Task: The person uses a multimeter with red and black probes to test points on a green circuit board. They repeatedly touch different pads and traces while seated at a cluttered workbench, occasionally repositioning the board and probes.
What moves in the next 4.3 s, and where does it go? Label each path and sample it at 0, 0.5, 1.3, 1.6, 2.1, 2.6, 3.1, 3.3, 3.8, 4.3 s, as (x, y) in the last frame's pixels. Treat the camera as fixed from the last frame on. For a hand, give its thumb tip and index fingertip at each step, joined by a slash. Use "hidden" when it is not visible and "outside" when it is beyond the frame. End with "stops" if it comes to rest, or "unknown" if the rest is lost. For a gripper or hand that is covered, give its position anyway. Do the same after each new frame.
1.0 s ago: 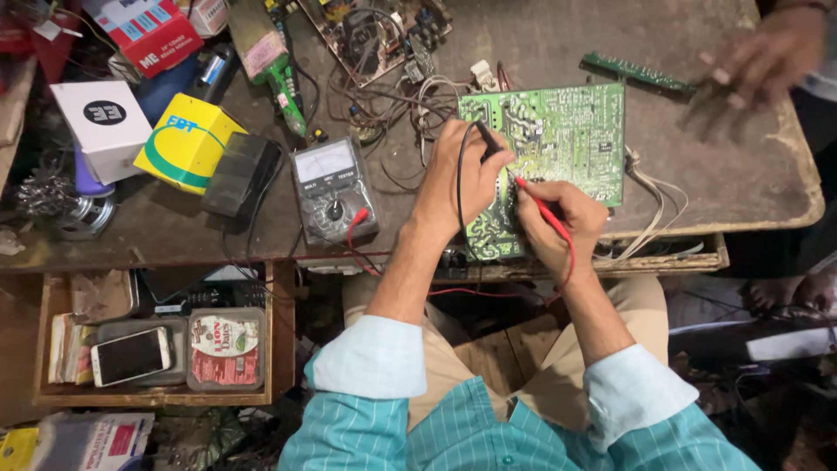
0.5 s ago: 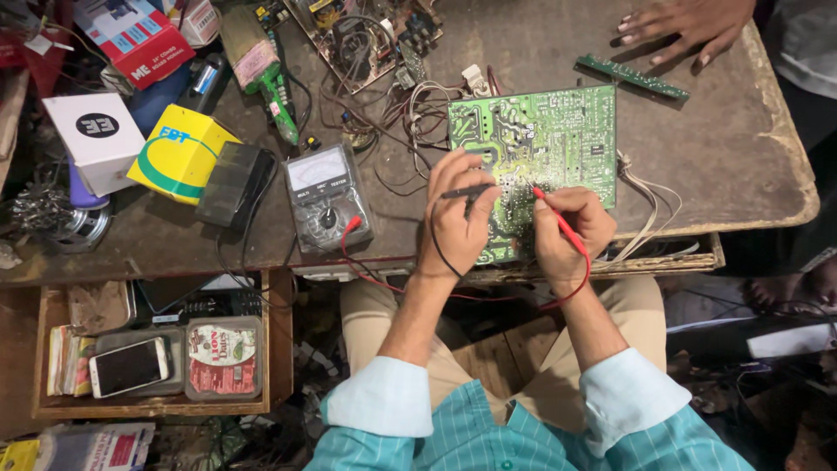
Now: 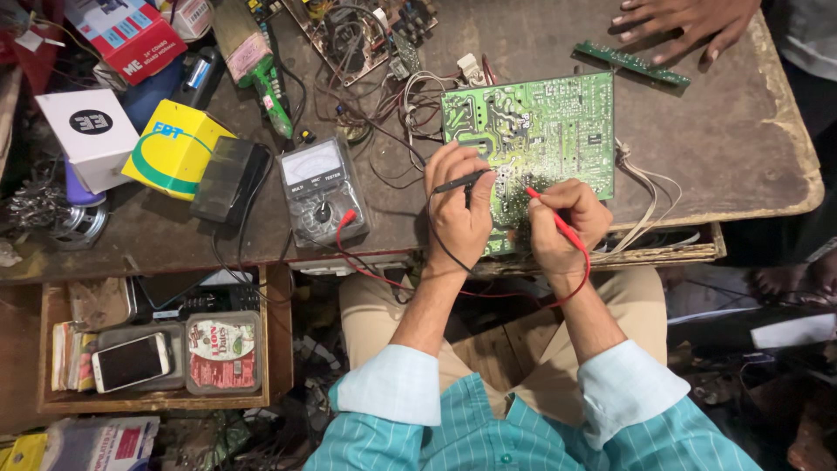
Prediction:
black multimeter probe: (459, 182) (459, 181) (472, 182) (459, 180) (464, 182) (466, 181) (468, 180) (469, 180) (473, 204) (501, 226)
left hand: (494, 174)/(483, 165) (489, 175)/(482, 168) (497, 181)/(488, 173) (493, 178)/(484, 171) (494, 179)/(483, 170) (495, 177)/(484, 170) (495, 178)/(484, 170) (495, 177)/(484, 169) (496, 187)/(484, 176) (511, 204)/(507, 184)

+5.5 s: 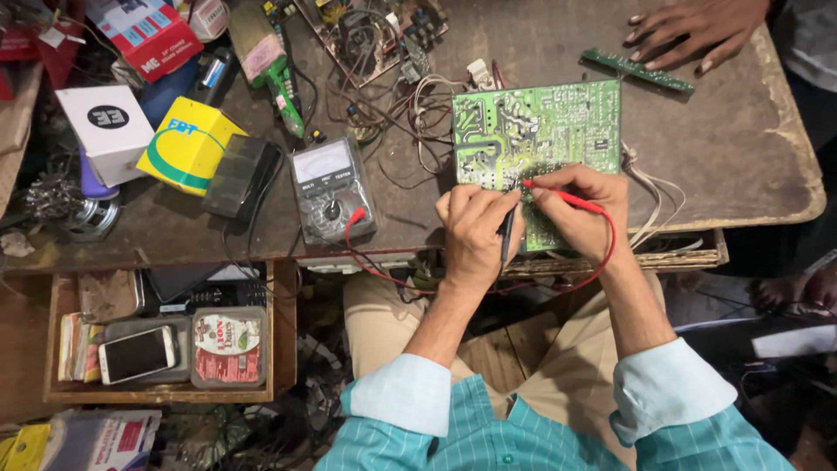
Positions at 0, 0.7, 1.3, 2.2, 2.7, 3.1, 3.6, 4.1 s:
red multimeter probe: (565, 198) (573, 190) (570, 191) (564, 193) (565, 202) (583, 203) (579, 242) (573, 247)
black multimeter probe: (507, 233) (512, 230) (526, 213) (508, 229) (514, 231) (505, 234) (467, 222) (472, 217)
left hand: (520, 208)/(518, 192) (523, 210)/(522, 194) (533, 201)/(526, 185) (516, 211)/(515, 195) (522, 212)/(521, 195) (519, 209)/(515, 193) (493, 205)/(484, 196) (504, 200)/(496, 192)
right hand: (540, 191)/(539, 184) (552, 185)/(552, 180) (553, 172)/(554, 172) (539, 187)/(541, 182) (540, 190)/(544, 191) (559, 191)/(562, 183) (557, 225)/(567, 223) (553, 223)/(565, 228)

